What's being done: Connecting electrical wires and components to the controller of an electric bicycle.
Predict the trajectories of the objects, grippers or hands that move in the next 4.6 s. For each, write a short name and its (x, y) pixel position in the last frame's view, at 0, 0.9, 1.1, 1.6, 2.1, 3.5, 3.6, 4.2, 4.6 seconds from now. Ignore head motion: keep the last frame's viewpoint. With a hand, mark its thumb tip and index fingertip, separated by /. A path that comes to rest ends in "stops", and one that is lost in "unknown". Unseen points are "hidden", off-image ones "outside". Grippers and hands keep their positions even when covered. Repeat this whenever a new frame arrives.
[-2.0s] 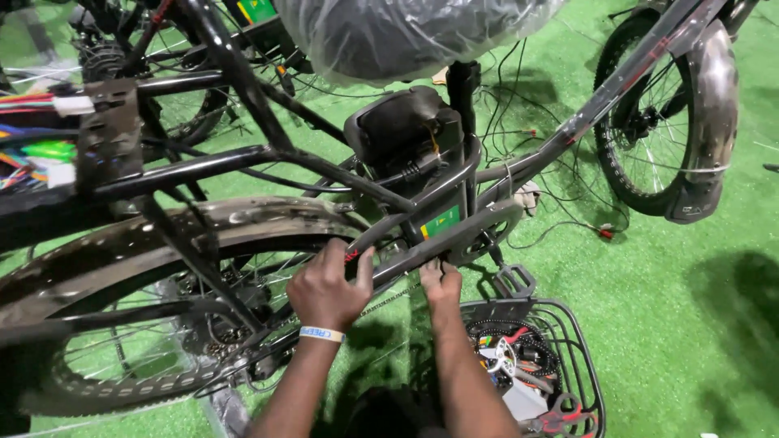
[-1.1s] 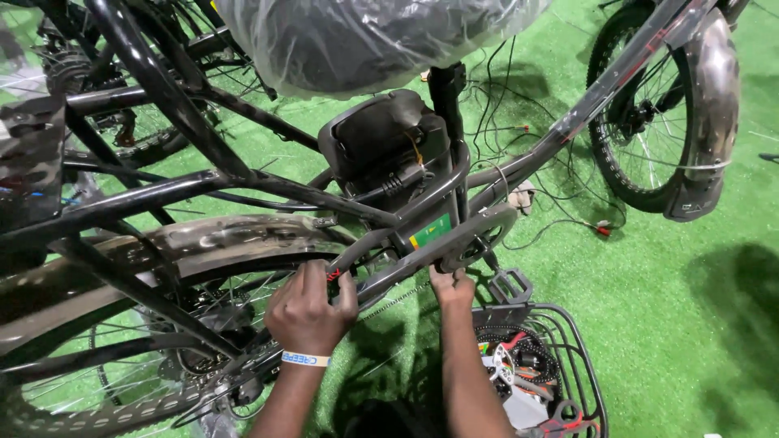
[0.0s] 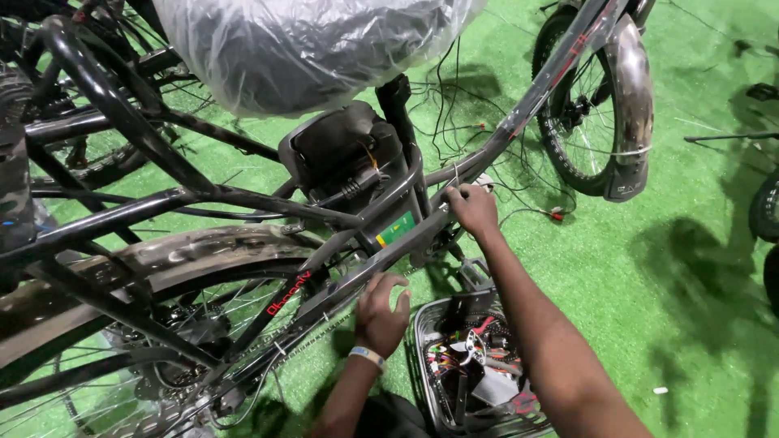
thin black cable: hidden hidden hidden hidden hidden (402, 306) (403, 329) (413, 328) (355, 280)
left hand: (403, 292)/(404, 284) (416, 285)/(407, 265) (411, 283)/(405, 264) (419, 278)/(408, 264) (425, 266)/(418, 266) (397, 359)/(392, 367) (408, 398)/(398, 410) (352, 336)/(359, 325) (329, 303)/(331, 283)
right hand: (450, 186)/(452, 203) (484, 263)/(485, 273) (507, 226)/(509, 225) (420, 122)/(409, 109) (422, 159)/(422, 153) (410, 253)/(418, 250) (401, 272)/(409, 263) (474, 315)/(471, 311) (364, 385)/(343, 343)

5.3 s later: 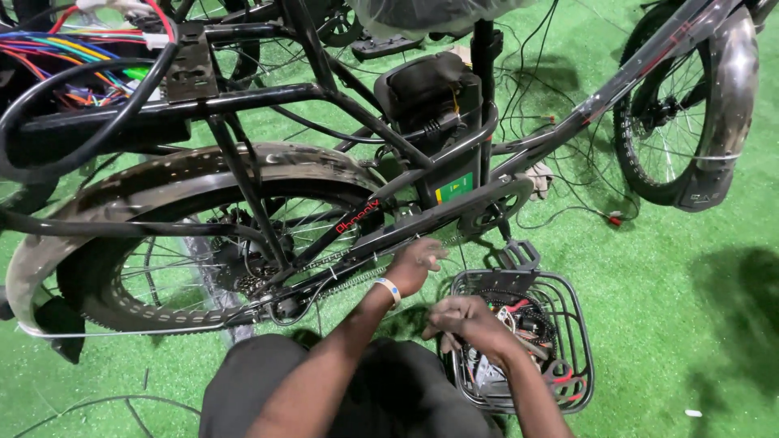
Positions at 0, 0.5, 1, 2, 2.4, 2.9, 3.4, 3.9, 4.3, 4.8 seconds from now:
thin black cable: (460, 262) (470, 238) (459, 240) (435, 245) (441, 243) (437, 234) (447, 236) (457, 238) (464, 239) (460, 246)
left hand: (433, 258)/(440, 245) (426, 258)/(428, 245) (424, 266)/(426, 259) (424, 230)/(431, 234) (419, 235)/(426, 238) (416, 223)/(421, 224) (383, 256)/(388, 256) (362, 271)/(368, 272) (411, 252)/(414, 254) (395, 273)/(395, 274)
right hand: (432, 315)/(429, 317) (443, 256)/(444, 249) (447, 246)/(438, 250) (437, 237)/(432, 237) (437, 235)/(440, 240) (436, 227)/(430, 232) (451, 231)/(450, 227) (450, 235)/(454, 229) (434, 243)/(431, 239) (411, 247)/(411, 244)

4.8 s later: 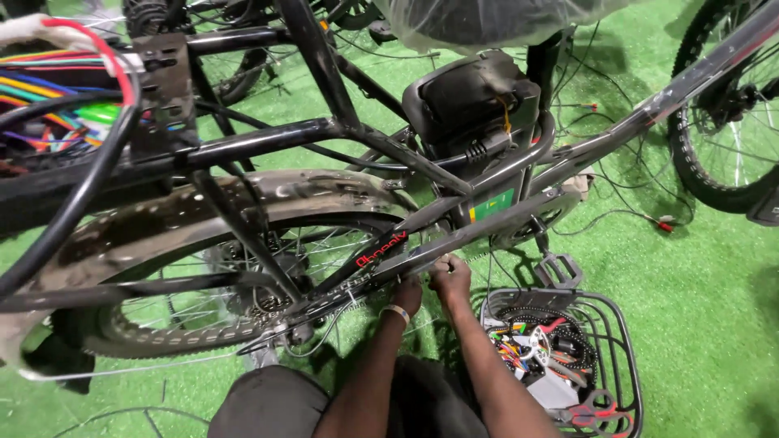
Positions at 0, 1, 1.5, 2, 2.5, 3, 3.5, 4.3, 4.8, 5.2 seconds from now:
thin black cable: (489, 262) (495, 266) (490, 264) (488, 268) (448, 240) (422, 232) (420, 227) (404, 211) (387, 194) (374, 192)
left hand: (416, 287)/(416, 286) (467, 261)/(447, 248) (462, 252)/(445, 246) (457, 253)/(447, 248) (439, 245)/(442, 235) (390, 239)/(408, 235) (400, 201)/(405, 204) (391, 194)/(372, 184) (341, 180)/(332, 165) (286, 156)/(283, 156)
right hand: (435, 266)/(435, 262) (452, 254)/(447, 253) (457, 266)/(451, 269) (454, 259)/(449, 265) (463, 250)/(465, 235) (440, 222)/(435, 218) (422, 222)/(422, 219) (410, 213)/(400, 209) (435, 224)/(436, 215) (467, 258)/(466, 256)

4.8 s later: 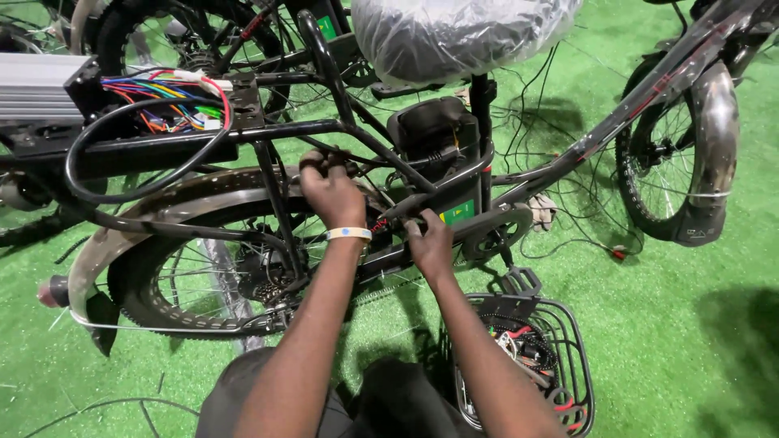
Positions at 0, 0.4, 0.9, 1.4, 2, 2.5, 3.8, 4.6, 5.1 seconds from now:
thin black cable: (375, 190) (366, 190) (367, 194) (389, 195) (447, 282) (425, 268) (432, 265) (422, 273) (398, 221)
left hand: (343, 170)/(337, 160) (307, 150)/(305, 149) (327, 163)/(328, 158) (377, 174)/(353, 158) (394, 189)/(388, 190) (391, 191)/(387, 187) (377, 184)/(378, 178) (374, 178)/(379, 168) (378, 173)/(383, 177)
right hand: (412, 220)/(414, 215) (441, 257)/(440, 256) (394, 228)/(403, 217) (409, 201)/(404, 193) (455, 256)/(452, 250) (445, 257)/(448, 255) (451, 253)/(448, 251) (439, 254)/(441, 256) (404, 234)/(409, 231)

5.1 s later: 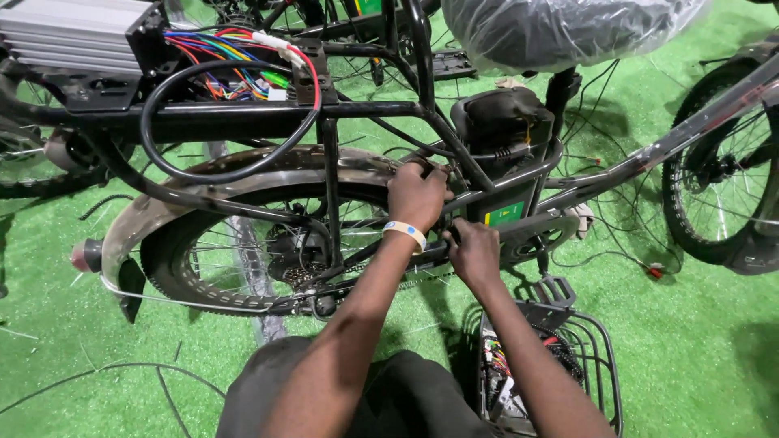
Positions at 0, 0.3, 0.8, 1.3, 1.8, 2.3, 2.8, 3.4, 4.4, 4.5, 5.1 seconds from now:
thin black cable: (447, 221) (455, 208) (454, 211) (441, 198) (427, 184) (418, 184) (418, 188) (422, 202) (439, 199) (434, 193) (406, 174)
left hand: (439, 169)/(440, 173) (447, 173)/(443, 170) (446, 186)/(444, 202) (440, 161)/(446, 163) (397, 128)/(407, 118) (394, 137)/(387, 133) (398, 144)/(396, 136) (416, 180)/(418, 200) (442, 194)/(445, 195) (425, 175)/(431, 176) (393, 196)/(405, 206)
right hand: (446, 234)/(453, 232) (464, 233)/(462, 223) (456, 232)/(461, 231) (459, 225)/(466, 228) (445, 234)/(452, 228) (435, 230)/(435, 226) (422, 217)/(423, 214) (445, 216)/(443, 217) (485, 213)/(482, 208) (476, 211)/(472, 208) (403, 155)/(405, 154)

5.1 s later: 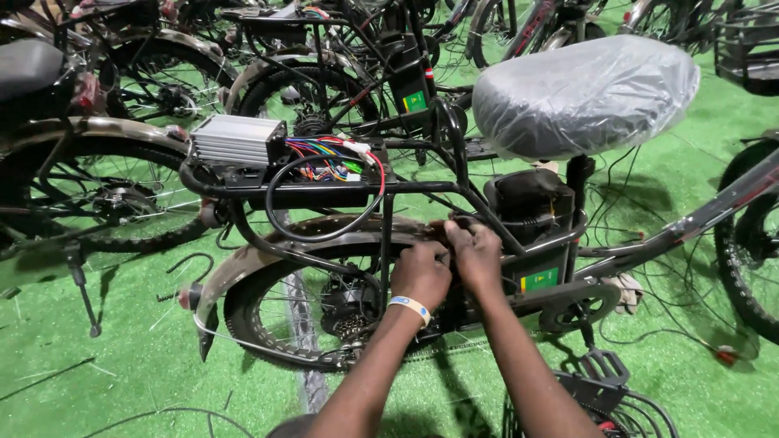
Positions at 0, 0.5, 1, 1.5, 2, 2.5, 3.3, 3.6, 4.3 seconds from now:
thin black cable: (448, 243) (423, 224) hidden hidden hidden hidden (356, 113) (367, 111) (387, 71)
silver controller with colored wires: (237, 141) (237, 141) (237, 141) (237, 141) (237, 141) (237, 141) (237, 141) (237, 141) (215, 143)
thick black looped cable with red wire and white connector: (324, 236) (324, 236) (324, 236) (324, 236) (324, 236) (324, 236) (286, 144) (298, 132) (251, 142)
left hand: (437, 262)/(447, 270) (429, 224)/(425, 229) (426, 277)/(419, 273) (395, 200)/(396, 208) (355, 154)/(354, 154) (348, 150)/(342, 155) (298, 98)/(312, 106) (253, 94)/(268, 121) (305, 132)/(303, 147)
right hand: (446, 227)/(447, 227) (441, 246)/(432, 244) (422, 221)/(424, 228) (394, 196)/(393, 192) (382, 185)/(379, 185) (381, 179)/(373, 172) (332, 110)/(342, 98) (366, 93)/(358, 106) (381, 72)/(374, 86)

